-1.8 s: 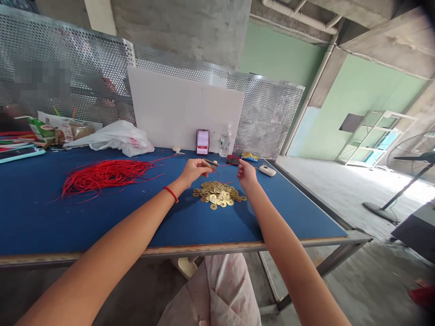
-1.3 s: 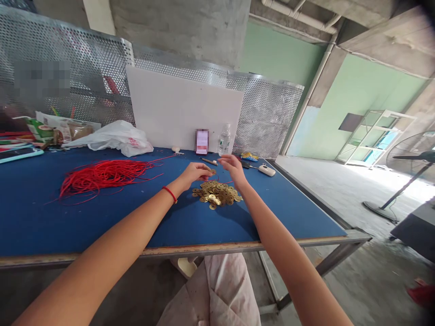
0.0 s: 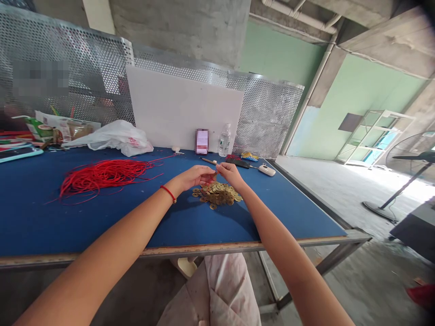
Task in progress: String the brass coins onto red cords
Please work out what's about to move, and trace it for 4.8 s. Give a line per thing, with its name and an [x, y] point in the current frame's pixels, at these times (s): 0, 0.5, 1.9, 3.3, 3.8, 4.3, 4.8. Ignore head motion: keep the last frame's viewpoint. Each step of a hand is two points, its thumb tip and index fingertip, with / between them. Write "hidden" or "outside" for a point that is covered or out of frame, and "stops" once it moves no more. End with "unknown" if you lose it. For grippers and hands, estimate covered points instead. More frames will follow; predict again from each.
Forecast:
brass coin: hidden hidden [218, 185] [216, 170] stops
left hand: [216, 172]/[215, 175] [216, 171]/[214, 172] [216, 184]/[214, 182] [216, 175]/[212, 175] stops
right hand: [215, 164]/[220, 174] [218, 163]/[221, 172] [218, 191]/[219, 188] [217, 167]/[221, 170] stops

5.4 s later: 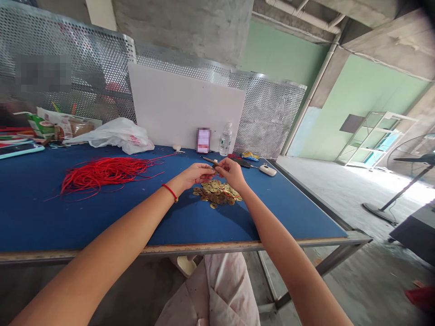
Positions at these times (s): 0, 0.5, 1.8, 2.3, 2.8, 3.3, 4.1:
left hand: [217, 172]/[213, 172] [217, 169]/[211, 169] [214, 165]/[211, 164] [215, 164]/[212, 166] [218, 168]/[212, 170] [217, 166]/[212, 169] [215, 165]/[212, 167]
right hand: [216, 168]/[220, 169] [220, 164]/[225, 165] [229, 157]/[225, 156] [220, 164]/[217, 164] [218, 165]/[219, 169] [221, 166]/[218, 165] [217, 172]/[214, 172]

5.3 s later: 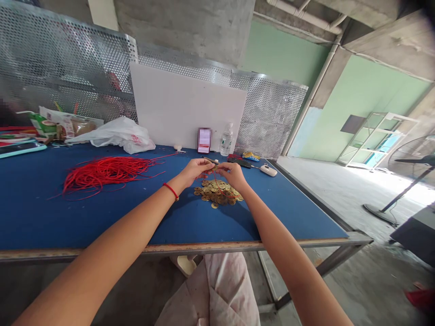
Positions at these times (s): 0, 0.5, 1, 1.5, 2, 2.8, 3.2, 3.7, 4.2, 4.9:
left hand: [217, 165]/[213, 167] [217, 165]/[213, 167] [216, 164]/[213, 166] [220, 169]/[215, 172] [220, 169]/[216, 172] [203, 162]/[202, 164] [207, 165]/[206, 168] [205, 162]/[204, 165] [206, 162]/[205, 164] [209, 164]/[209, 166]
right hand: [217, 170]/[214, 171] [218, 168]/[216, 168] [215, 170]/[214, 170] [213, 173]/[215, 174] [217, 169]/[216, 174] [235, 176]/[236, 176] [217, 172]/[218, 175] [213, 173]/[206, 169] [237, 152]/[230, 154] [212, 173]/[214, 184]

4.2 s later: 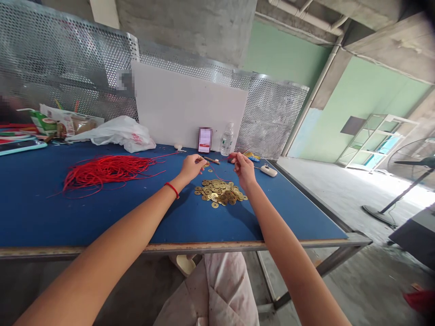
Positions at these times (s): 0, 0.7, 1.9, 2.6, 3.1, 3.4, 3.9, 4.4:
red cord strung with brass coins: [207, 166] [209, 169] [211, 172] [211, 173] [212, 172] [213, 171] stops
left hand: [206, 161]/[206, 163] [210, 163]/[209, 166] [212, 167]/[211, 171] [213, 168]/[212, 171] [215, 167]/[213, 170] [216, 167]/[214, 170] [219, 169]/[216, 172] [217, 165]/[213, 168]
right hand: [238, 152]/[231, 154] [213, 173]/[214, 184] [212, 176]/[215, 186] [210, 177]/[213, 188] [214, 174]/[216, 184] [215, 171]/[220, 176] [215, 173]/[219, 171] [237, 162]/[239, 162]

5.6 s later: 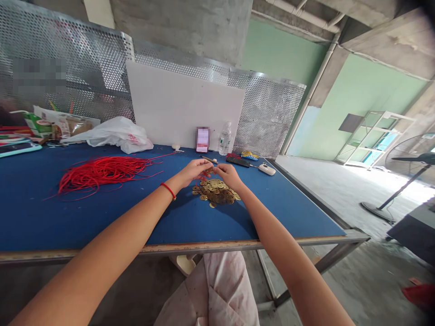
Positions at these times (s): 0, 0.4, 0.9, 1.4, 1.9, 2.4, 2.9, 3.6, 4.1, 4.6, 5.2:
brass coin: hidden hidden hidden [216, 183] [216, 180] [214, 171] [212, 172] [210, 168] [206, 163] [207, 164] hidden
left hand: [216, 165]/[213, 168] [216, 172]/[212, 171] [217, 184]/[213, 183] [214, 183]/[214, 184] [215, 179]/[211, 178] [214, 173]/[212, 173] [218, 171]/[213, 172] [215, 170]/[210, 169] [210, 163]/[205, 163] stops
right hand: [214, 168]/[213, 175] [216, 171]/[216, 175] [215, 187]/[214, 184] [214, 188]/[212, 184] [217, 178]/[218, 178] [215, 170]/[213, 172] [213, 171]/[213, 177] [214, 168]/[216, 171] [223, 159]/[221, 156] [222, 158]/[220, 166] [210, 175]/[211, 183]

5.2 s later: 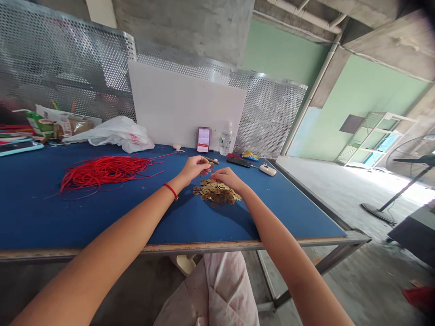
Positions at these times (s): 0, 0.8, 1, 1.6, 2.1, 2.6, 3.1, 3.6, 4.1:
red cord strung with brass coins: [209, 168] [213, 170] [213, 170] [214, 170] [213, 174] [213, 174] [213, 169] [214, 173] [217, 175]
left hand: [212, 166]/[209, 165] [218, 170]/[215, 170] [219, 170]/[216, 170] [217, 170]/[213, 169] [218, 175]/[215, 176] [218, 175]/[214, 175] [216, 170]/[212, 169] [219, 175]/[215, 174] [222, 177]/[218, 176]
right hand: [211, 175]/[212, 183] [214, 173]/[218, 171] [216, 168]/[219, 169] [228, 165]/[230, 166] [215, 182]/[211, 174] [218, 175]/[221, 182] [232, 155]/[225, 161] [228, 159]/[225, 160] [223, 161]/[220, 165]

